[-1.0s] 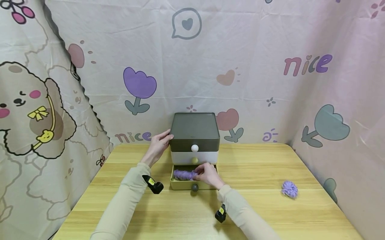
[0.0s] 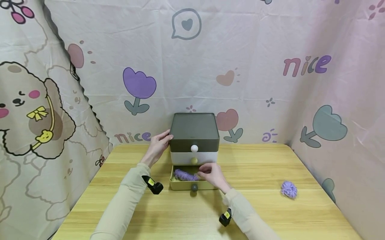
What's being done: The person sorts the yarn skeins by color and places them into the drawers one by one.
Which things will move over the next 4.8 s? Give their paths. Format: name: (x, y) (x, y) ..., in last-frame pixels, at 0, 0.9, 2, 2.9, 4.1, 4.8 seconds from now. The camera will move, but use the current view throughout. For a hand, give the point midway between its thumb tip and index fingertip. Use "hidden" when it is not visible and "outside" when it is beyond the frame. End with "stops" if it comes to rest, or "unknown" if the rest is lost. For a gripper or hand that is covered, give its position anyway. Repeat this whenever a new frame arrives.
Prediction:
round purple yarn skein: (289, 189) (289, 189) (289, 189) (290, 187) (281, 181) (276, 176)
right hand: (195, 174) (222, 168) (263, 169) (290, 185) (280, 184) (276, 179)

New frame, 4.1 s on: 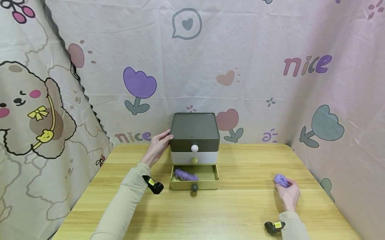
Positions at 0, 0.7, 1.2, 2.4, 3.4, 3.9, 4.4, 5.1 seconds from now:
round purple yarn skein: (282, 181) (277, 176) (266, 171) (228, 168) (211, 169) (202, 175) stops
right hand: (281, 184) (276, 178) (266, 172) (227, 169) (210, 171) (210, 170) (211, 172) (204, 184)

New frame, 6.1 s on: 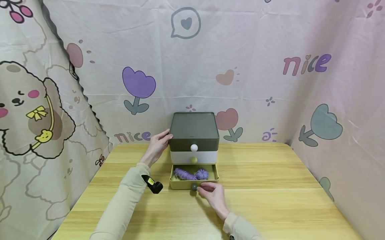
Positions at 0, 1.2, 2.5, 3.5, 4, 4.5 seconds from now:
long purple yarn skein: (185, 175) (185, 175) (187, 167) hidden hidden hidden
yellow-green drawer with dark knob: (194, 181) (194, 181) (193, 172) (194, 168) stops
right hand: (195, 189) (191, 191) (190, 180) (190, 175) stops

